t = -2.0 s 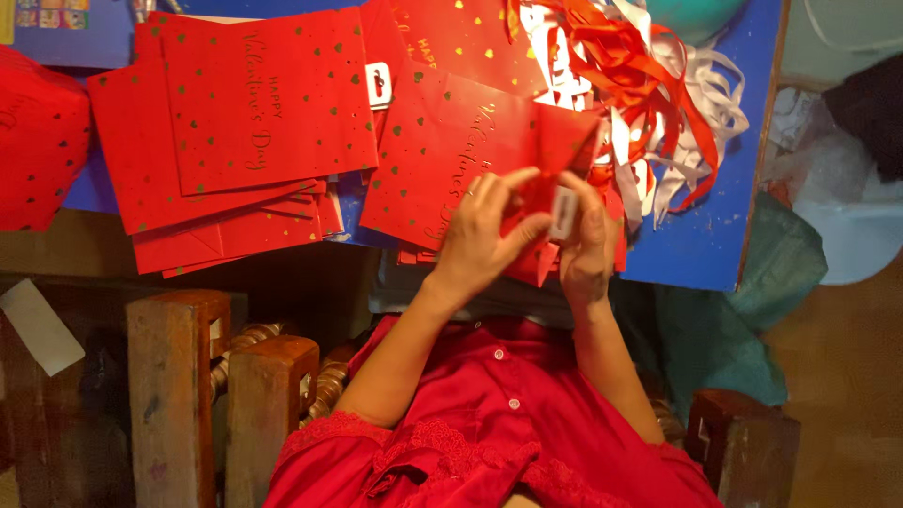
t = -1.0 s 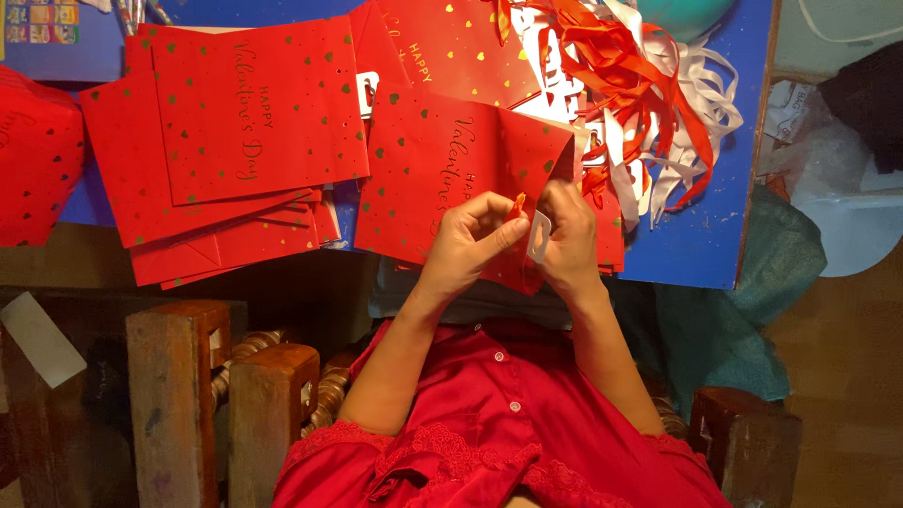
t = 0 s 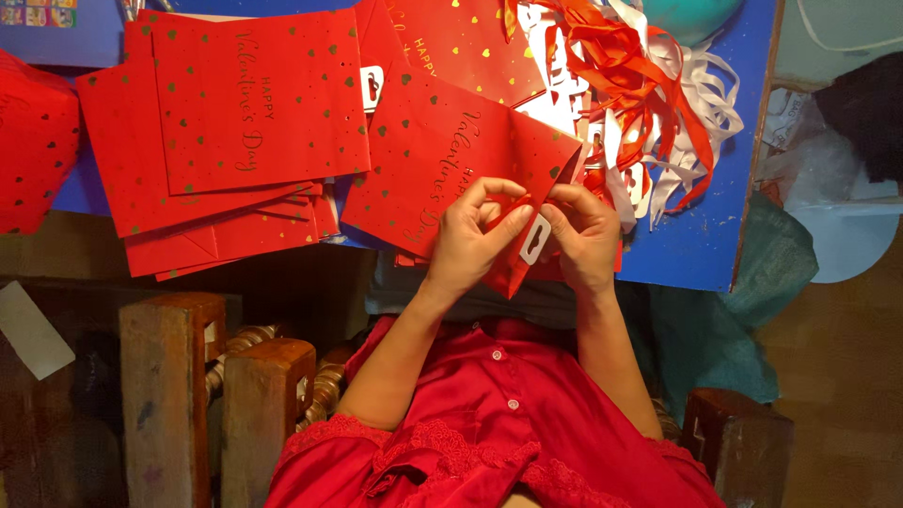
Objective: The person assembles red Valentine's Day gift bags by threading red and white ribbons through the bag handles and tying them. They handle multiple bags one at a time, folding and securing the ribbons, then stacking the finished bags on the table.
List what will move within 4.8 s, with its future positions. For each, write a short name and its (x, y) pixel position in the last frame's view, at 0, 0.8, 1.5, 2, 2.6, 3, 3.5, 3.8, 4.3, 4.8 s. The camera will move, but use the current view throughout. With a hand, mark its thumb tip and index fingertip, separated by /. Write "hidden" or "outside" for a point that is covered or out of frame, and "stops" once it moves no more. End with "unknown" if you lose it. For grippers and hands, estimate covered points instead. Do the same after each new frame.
red satin ribbon: (516, 202) (499, 190) (510, 177) (484, 159) (479, 152) (454, 155) (446, 152) (465, 145) (443, 159) (443, 173)
left hand: (522, 213)/(520, 199) (516, 199)/(508, 175) (524, 194)/(511, 165) (524, 193)/(512, 165) (524, 188)/(514, 189) (507, 184)/(508, 183) (506, 184)/(513, 179) (522, 187)/(508, 182) (510, 179)/(512, 174) (480, 182)/(455, 155)
right hand: (544, 207)/(542, 195) (544, 205)/(540, 195) (549, 204)/(546, 194) (553, 199)/(547, 188) (554, 201)/(546, 190) (551, 201)/(543, 191) (539, 203)/(532, 196) (545, 197)/(541, 192) (552, 190)/(550, 186) (585, 186)/(551, 170)

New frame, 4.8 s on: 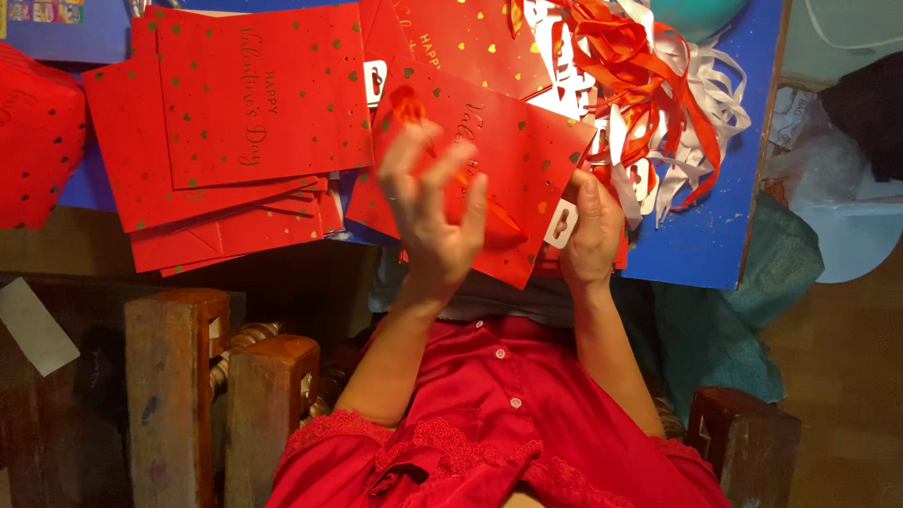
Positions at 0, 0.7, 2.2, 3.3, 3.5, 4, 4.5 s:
red Valentine's gift bag: (473, 167) (459, 160) (458, 166) (456, 160) (456, 163) stops
red satin ribbon: (449, 169) (388, 174) (551, 221) (570, 249) (587, 239) (538, 257) (528, 261)
left hand: (485, 179)/(461, 151) (532, 217)/(509, 215) (538, 214)/(510, 219) (537, 216)/(509, 215) stops
right hand: (590, 183)/(555, 168) (532, 238)/(536, 217) (571, 218)/(579, 212) (550, 220)/(561, 217) (557, 221)/(576, 206) (528, 232)/(536, 218) (532, 230)/(540, 210)

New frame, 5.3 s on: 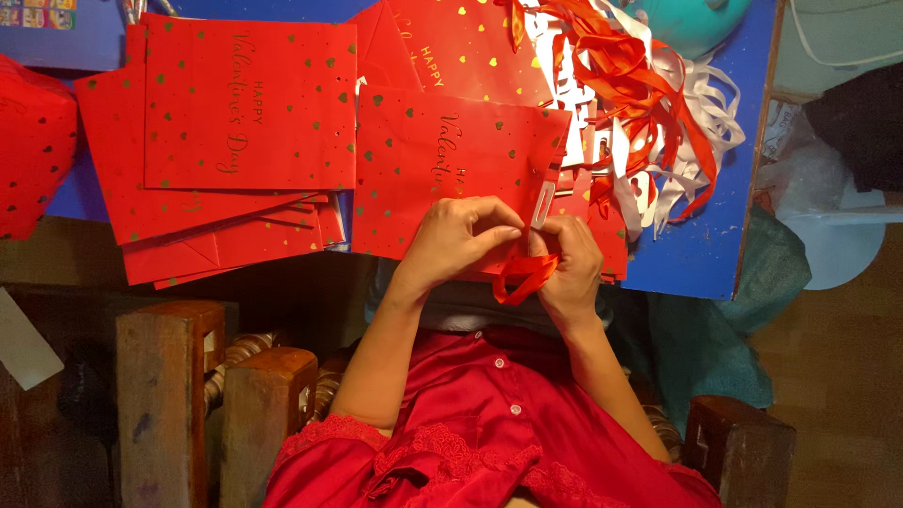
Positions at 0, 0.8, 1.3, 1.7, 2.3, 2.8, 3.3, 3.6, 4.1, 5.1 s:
red Valentine's gift bag: (454, 176) (453, 179) (454, 177) (451, 175) (449, 177) (480, 183) (419, 121) (238, 115) (214, 99) (204, 127)
red satin ribbon: (523, 278) (528, 280) (531, 279) (585, 277) (628, 96) hidden hidden hidden hidden hidden
left hand: (514, 230)/(515, 221) (514, 229)/(506, 222) (519, 233)/(503, 225) (507, 227)/(498, 197) (489, 216)/(492, 177) (529, 242)/(528, 199) (492, 242)/(498, 227) (369, 184)/(362, 164) (376, 182)/(343, 125) (381, 182)/(350, 129)
right hand: (529, 231)/(539, 224) (536, 229)/(538, 218) (535, 233)/(535, 222) (591, 218)/(583, 204) (665, 139)/(668, 104) (534, 262)/(561, 216) (564, 208)/(596, 160) (408, 185)/(412, 122) (385, 128)/(380, 109) (388, 122)/(378, 98)

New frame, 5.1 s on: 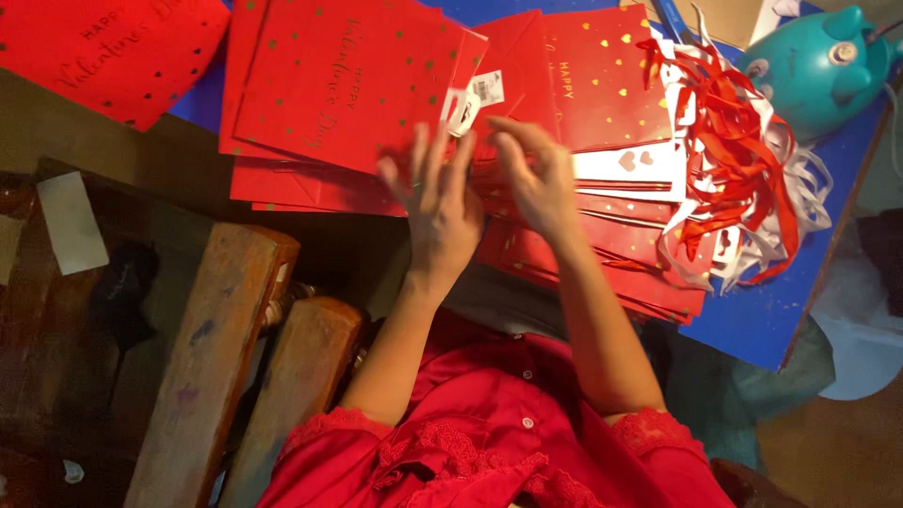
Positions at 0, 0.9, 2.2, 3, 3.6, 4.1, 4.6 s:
red Valentine's gift bag with barcode: (571, 82) (552, 119) (551, 179) (545, 185) (542, 214) (552, 192) (544, 189)
red satin ribbon: (649, 59) (649, 59) (601, 214) (600, 232) (598, 246) (603, 243) hidden
left hand: (470, 187)/(466, 132) (590, 259)/(584, 187) (591, 222)/(604, 196) (603, 246)/(606, 248) (599, 255)/(612, 231) (611, 249)/(618, 232) (602, 242)/(608, 231)
right hand: (499, 136)/(496, 113) (607, 242)/(617, 214) (649, 230)/(661, 211) (601, 247)/(616, 239) (629, 253)/(629, 248) (633, 253)/(631, 253) (626, 248)/(622, 244)

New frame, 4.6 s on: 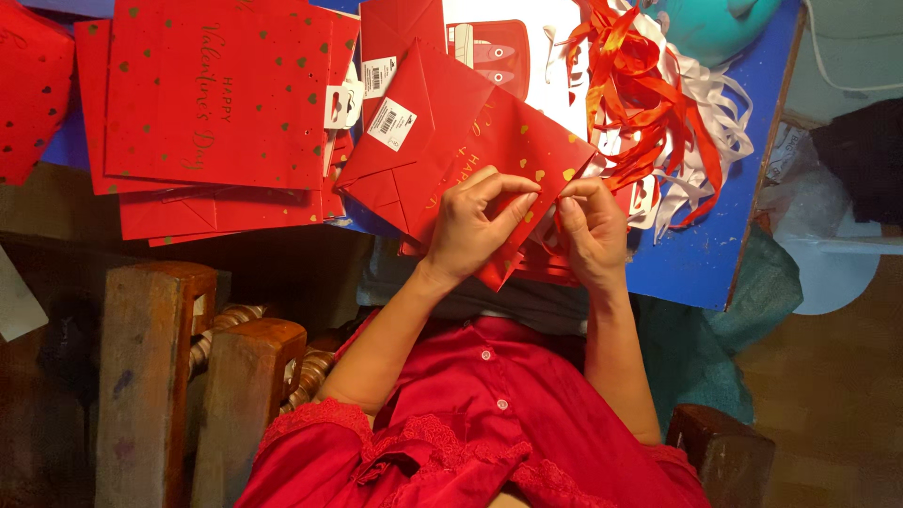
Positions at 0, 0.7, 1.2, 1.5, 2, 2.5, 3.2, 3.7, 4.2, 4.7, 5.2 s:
red satin ribbon: hidden hidden hidden (527, 185) (522, 179) (516, 173) (528, 175) (503, 171) (471, 140) (487, 147) (497, 148)
left hand: (531, 199)/(534, 187) (520, 188)/(521, 179) (521, 183)/(520, 174) (505, 175)/(505, 173) (531, 194)/(532, 175) (531, 191)/(526, 154) (544, 189)/(540, 152) (526, 161)/(517, 152) (517, 165)/(510, 165) (538, 181)/(530, 172) (537, 181)/(533, 162)
right hand: (565, 201)/(563, 197) (542, 209)/(549, 190) (549, 204)/(547, 192) (551, 200)/(548, 190) (553, 193)/(556, 187) (551, 199)/(553, 191) (557, 192)/(561, 186) stops

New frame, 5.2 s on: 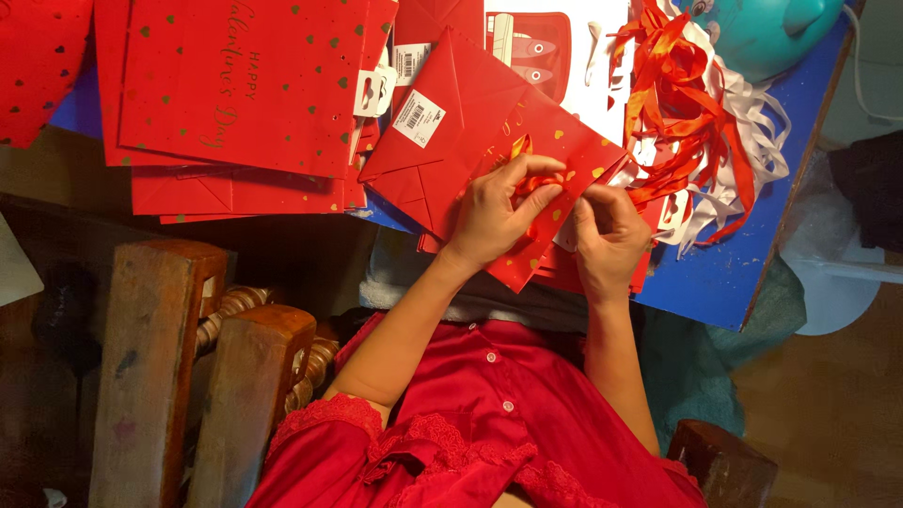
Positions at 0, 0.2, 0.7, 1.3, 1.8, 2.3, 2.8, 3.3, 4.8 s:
red satin ribbon: (522, 152) (527, 154) (489, 159) (486, 201) (434, 181) (437, 181) (451, 185) (450, 185) (572, 235)
left hand: (559, 189)/(556, 169) (561, 191)/(559, 176) (507, 135)/(498, 120) (480, 194)/(499, 176) (550, 236)/(541, 225) (560, 246)/(528, 223) (556, 238)/(533, 227) stops
right hand: (577, 199)/(582, 192) (578, 194)/(583, 187) (572, 193)/(578, 187) (593, 186)/(599, 185) (584, 226)/(584, 201) (560, 239)/(563, 223) (613, 223)/(619, 218) (565, 235)/(570, 230) (574, 231)/(584, 220)

